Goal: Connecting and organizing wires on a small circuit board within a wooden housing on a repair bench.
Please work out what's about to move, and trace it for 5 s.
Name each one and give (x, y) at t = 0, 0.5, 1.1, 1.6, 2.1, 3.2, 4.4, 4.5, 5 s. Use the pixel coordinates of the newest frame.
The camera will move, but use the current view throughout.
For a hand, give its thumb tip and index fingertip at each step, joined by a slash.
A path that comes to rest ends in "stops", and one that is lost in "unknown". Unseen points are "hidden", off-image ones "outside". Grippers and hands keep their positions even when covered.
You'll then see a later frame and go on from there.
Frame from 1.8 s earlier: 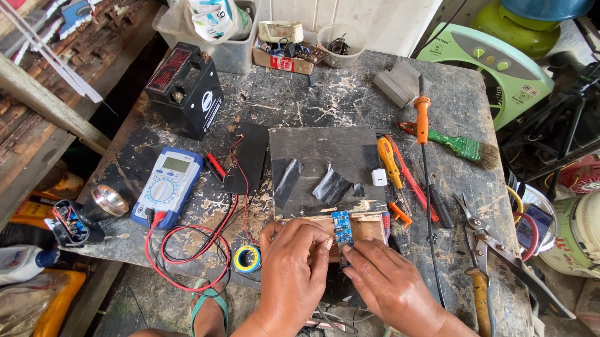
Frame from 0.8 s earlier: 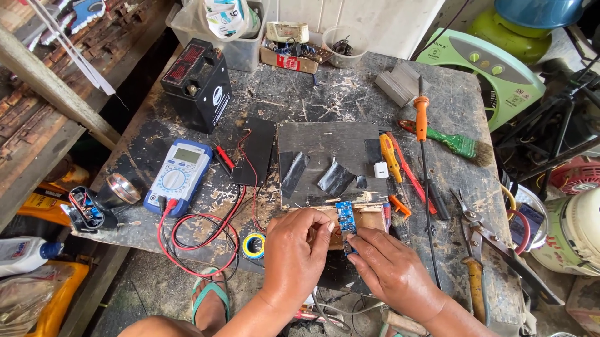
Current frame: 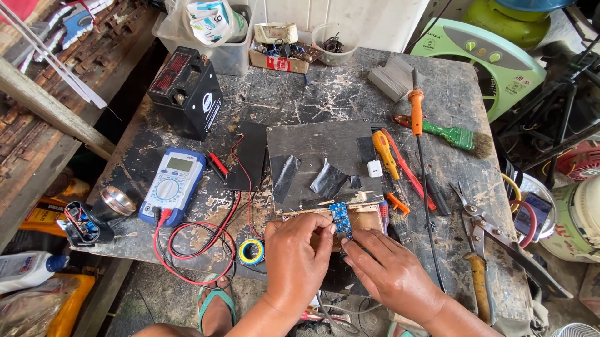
grey-white cable with stripped wire ends: (334, 225) (334, 225) (334, 232) (333, 229) (333, 230) (333, 230) (347, 275) (353, 286) (322, 319)
left hand: (327, 228)/(330, 230) (329, 229)/(331, 231) (333, 236)/(325, 242) (324, 237)/(329, 240) (326, 233)/(323, 242) (325, 235)/(323, 242) (347, 280)/(336, 288) (354, 292)/(342, 299) outside/(313, 336)
right hand: (349, 265)/(345, 244) (352, 264)/(342, 243) (352, 262)/(342, 242) (352, 263)/(341, 244) (353, 261)/(342, 242) (353, 261)/(341, 242) (356, 294)/(357, 283) (354, 312)/(355, 298) outside/(311, 327)

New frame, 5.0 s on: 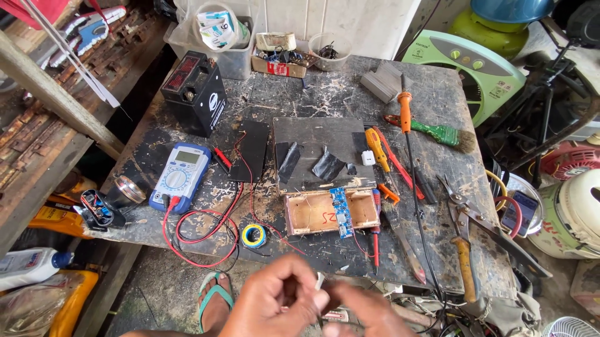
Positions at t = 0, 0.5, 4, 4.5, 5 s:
grey-white cable with stripped wire ends: (320, 282) (272, 311) hidden hidden (349, 320)
left hand: (327, 297)/(312, 294) (263, 287)/(251, 290) (213, 165)/(204, 161) (237, 159)/(210, 149) (234, 166)/(225, 169)
right hand: (323, 328)/(310, 294) outside/(298, 328) unknown

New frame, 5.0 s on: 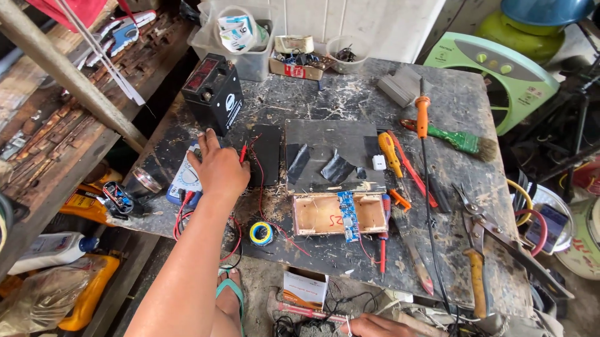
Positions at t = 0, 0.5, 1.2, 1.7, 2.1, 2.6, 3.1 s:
grey-white cable with stripped wire ends: (349, 325) (362, 301) (357, 252) (349, 258) (341, 274) (331, 277) (339, 283)
red multimeter probe: (243, 154) (204, 156) (326, 270) (298, 243) (323, 263) hidden hidden
black multimeter probe: hidden (220, 159) (333, 268) (359, 276) hidden hidden hidden
left hand: (245, 164)/(235, 168) (217, 166)/(216, 179) (327, 278)/(323, 278) (303, 251)/(304, 224) (320, 263)/(337, 246) (327, 266)/(326, 261) (332, 276)/(322, 277)
right hand: outside/(334, 329) (358, 310)/(349, 309) (345, 258)/(336, 250) (337, 263)/(332, 269) (340, 279)/(341, 269) (340, 274)/(339, 266) (344, 288)/(344, 273)

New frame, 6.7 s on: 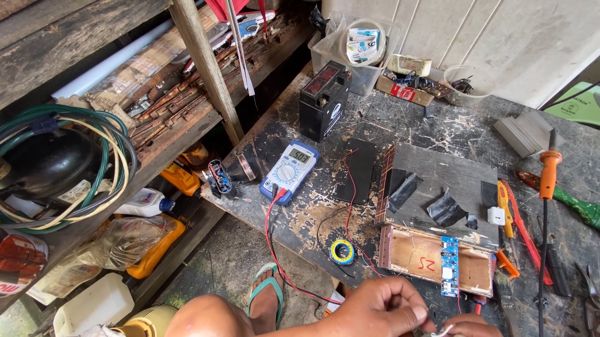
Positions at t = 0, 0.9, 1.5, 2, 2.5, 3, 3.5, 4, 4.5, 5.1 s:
grey-white cable with stripped wire ends: (441, 331) (432, 331) (438, 321) (428, 333) (418, 335) outside outside outside outside (430, 320)
black multimeter probe: (431, 316) outside outside outside hidden hidden hidden hidden hidden outside
left hand: (428, 312)/(422, 315) (430, 326)/(427, 327) (425, 306)/(416, 306) (423, 311)/(416, 315) (421, 313)/(414, 312) (423, 315)/(416, 315) (423, 321)/(417, 319) (425, 324)/(418, 323) (423, 320)/(415, 319) (425, 296)/(421, 304)
right hand: outside/(440, 332) (437, 326)/(425, 303) (445, 326)/(444, 324) (430, 336)/(424, 331) outside/(424, 327) outside/(422, 330) (428, 335)/outside outside outside/(431, 321) (411, 334)/(413, 328)

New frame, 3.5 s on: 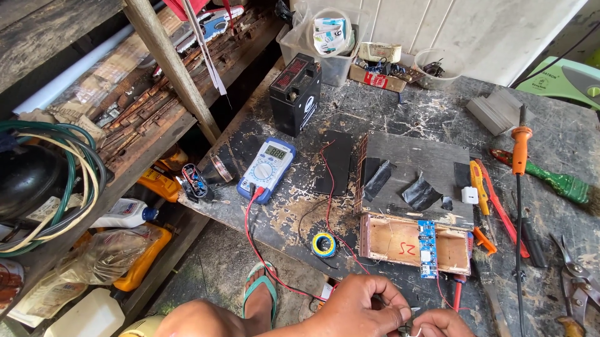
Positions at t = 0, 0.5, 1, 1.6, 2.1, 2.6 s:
grey-white cable with stripped wire ends: (413, 331) (416, 333) (414, 331) (416, 311) (448, 294) (483, 281)
black multimeter probe: hidden hidden hidden outside outside (503, 336)
left hand: (409, 313)/(403, 312) (410, 317)/(404, 316) (408, 312)/(401, 312) (409, 289)/(406, 297) (423, 289)/(421, 294) (423, 288)/(422, 297)
right hand: (420, 322)/(411, 329) (422, 327)/(415, 329) (422, 328)/(421, 309) (399, 327)/(402, 319) (441, 328)/(439, 312) (480, 313)/(473, 297)

